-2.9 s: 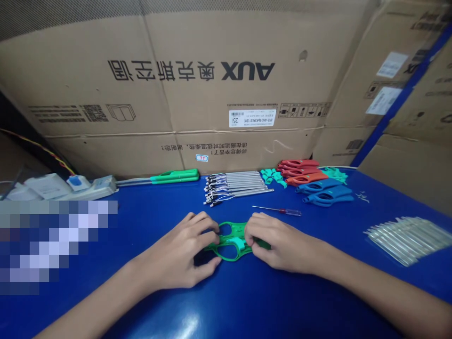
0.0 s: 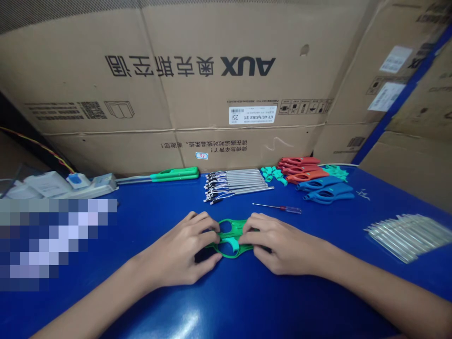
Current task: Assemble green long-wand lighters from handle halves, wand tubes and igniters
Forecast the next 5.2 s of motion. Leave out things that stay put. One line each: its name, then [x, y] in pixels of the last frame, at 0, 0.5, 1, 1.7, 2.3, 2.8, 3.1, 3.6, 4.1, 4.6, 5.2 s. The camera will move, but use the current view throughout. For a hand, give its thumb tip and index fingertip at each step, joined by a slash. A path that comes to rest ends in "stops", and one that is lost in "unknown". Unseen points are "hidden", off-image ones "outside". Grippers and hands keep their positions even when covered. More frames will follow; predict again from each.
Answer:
metal wand tube with wires: [247, 191] [247, 191] [247, 191] [251, 194] [239, 196] [231, 201] [228, 205] [204, 227] [208, 218] [211, 223] [211, 238]
left hand: [218, 254]/[220, 250] [217, 255]/[220, 249] [205, 223]/[208, 225] [208, 228]/[210, 231] [211, 229]/[216, 228] [210, 220]/[214, 205] [210, 216]/[214, 214] [210, 221]/[222, 212] [212, 221]/[213, 220] [213, 224]/[214, 224] [212, 239]/[219, 240]
right hand: [254, 244]/[239, 248] [253, 242]/[239, 247] [266, 203]/[257, 201] [274, 194]/[268, 194] [265, 195]/[260, 196] [260, 201]/[255, 203] [254, 210]/[247, 210] [251, 214]/[245, 207] [255, 219]/[247, 211] [253, 237]/[250, 237] [256, 239]/[248, 243]

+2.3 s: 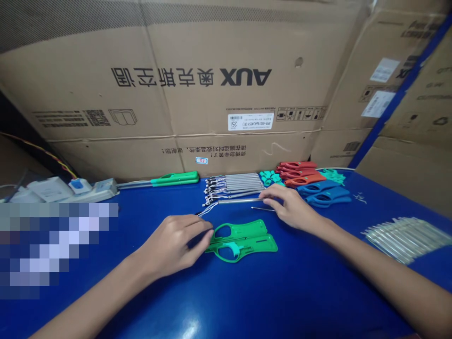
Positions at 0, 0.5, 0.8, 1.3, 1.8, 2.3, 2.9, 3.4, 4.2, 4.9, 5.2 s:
metal wand tube with wires: [238, 201] [231, 205] [228, 210] [205, 231] [208, 223] [211, 228] [211, 242] [214, 239] [214, 248] [164, 255] [163, 255]
left hand: [211, 233]/[215, 232] [210, 225]/[214, 209] [209, 220]/[214, 218] [210, 225]/[222, 217] [212, 226]/[213, 224] [213, 228]/[214, 228] [212, 243]/[219, 244] [213, 241]/[217, 245] [220, 253]/[226, 249] [230, 254]/[231, 248] [232, 253]/[230, 247]
right hand: [264, 199]/[259, 200] [259, 205]/[254, 207] [253, 214]/[246, 214] [250, 218]/[244, 211] [254, 223]/[246, 215] [252, 240]/[249, 241] [255, 243]/[248, 247] [257, 244]/[247, 248] [260, 248]/[249, 254] [257, 251]/[247, 256] [255, 250]/[243, 252]

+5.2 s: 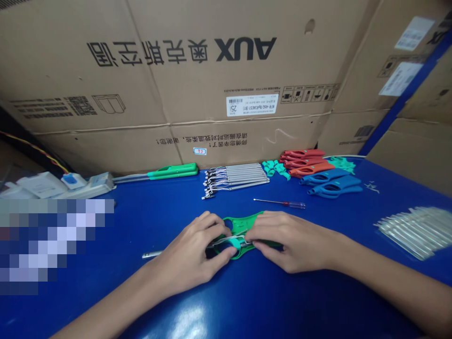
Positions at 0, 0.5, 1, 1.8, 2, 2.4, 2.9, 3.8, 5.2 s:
metal wand tube with wires: [155, 254] [152, 254] [149, 256] stops

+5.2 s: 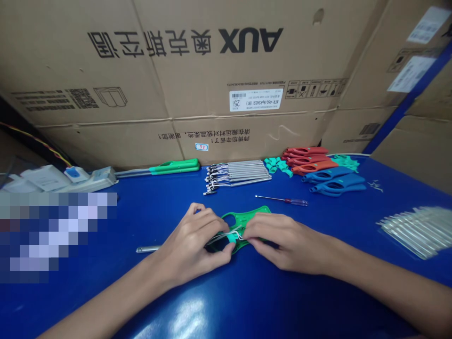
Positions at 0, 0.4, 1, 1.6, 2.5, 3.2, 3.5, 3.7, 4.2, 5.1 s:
metal wand tube with wires: [150, 249] [151, 248] [150, 248] [150, 250] [150, 249] [149, 249] [149, 248] [149, 248] [149, 248] [141, 250]
left hand: [232, 239]/[231, 236] [232, 241]/[236, 230] [234, 238]/[238, 228] [236, 242]/[239, 229] [230, 246]/[235, 240] [231, 243]/[235, 239] [229, 244]/[236, 238] [230, 243]/[237, 238] [230, 244]/[237, 240] [228, 250]/[231, 235]
right hand: [252, 241]/[243, 245] [251, 240]/[244, 244] [251, 242]/[241, 244] [251, 244]/[242, 245] [250, 244]/[242, 245] [252, 239]/[240, 240] [250, 240]/[245, 243] [255, 242]/[245, 246] [261, 246]/[255, 255] [252, 249]/[238, 245]

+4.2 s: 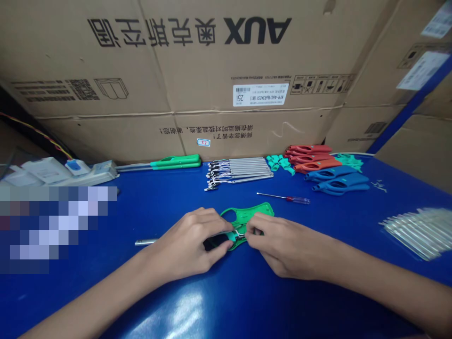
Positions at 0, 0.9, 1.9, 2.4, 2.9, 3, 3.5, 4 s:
metal wand tube with wires: [149, 242] [141, 243] [199, 237] [198, 237] [196, 234] [196, 234] [198, 231] [207, 228]
left hand: [231, 240]/[237, 236] [228, 246]/[232, 231] [218, 235]/[220, 237] [212, 236]/[213, 240] [213, 231]/[214, 236] [213, 231]/[215, 235] [214, 224]/[213, 229] [217, 222]/[217, 223]
right hand: [261, 243]/[255, 252] [252, 246]/[238, 241] [251, 244]/[245, 246] [251, 242]/[241, 240] [249, 240]/[240, 238] [249, 239]/[239, 236] [246, 240]/[235, 235] [254, 242]/[229, 242]

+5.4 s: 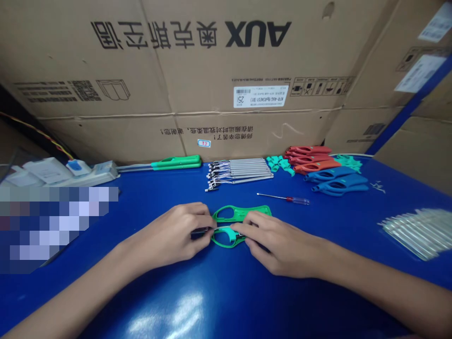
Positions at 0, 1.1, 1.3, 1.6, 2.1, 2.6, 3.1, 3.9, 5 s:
teal plastic trigger: [231, 234] [231, 234] [231, 234] [232, 233] [233, 234] [232, 233] [233, 240] [236, 250] [239, 250]
green lighter handle half: [239, 237] [240, 237] [240, 237] [240, 236] [241, 236] [241, 236] [242, 241] [244, 253] [247, 254]
metal wand tube with wires: [199, 231] [199, 234] [194, 235] [188, 235] [190, 234] [192, 234] [196, 235] [200, 237] [201, 240]
left hand: [213, 231]/[218, 235] [215, 236]/[218, 241] [206, 241]/[216, 235] [197, 238]/[199, 237] [198, 235]/[200, 241] [208, 237]/[210, 234] [215, 235]/[216, 239] [219, 242]/[220, 245] [222, 239]/[222, 247]
right hand: [249, 242]/[233, 238] [248, 243]/[232, 234] [249, 243]/[232, 235] [250, 242]/[233, 235] [250, 241]/[232, 234] [250, 241]/[235, 229] [251, 236]/[244, 238] [251, 245]/[248, 248] [251, 242]/[252, 248]

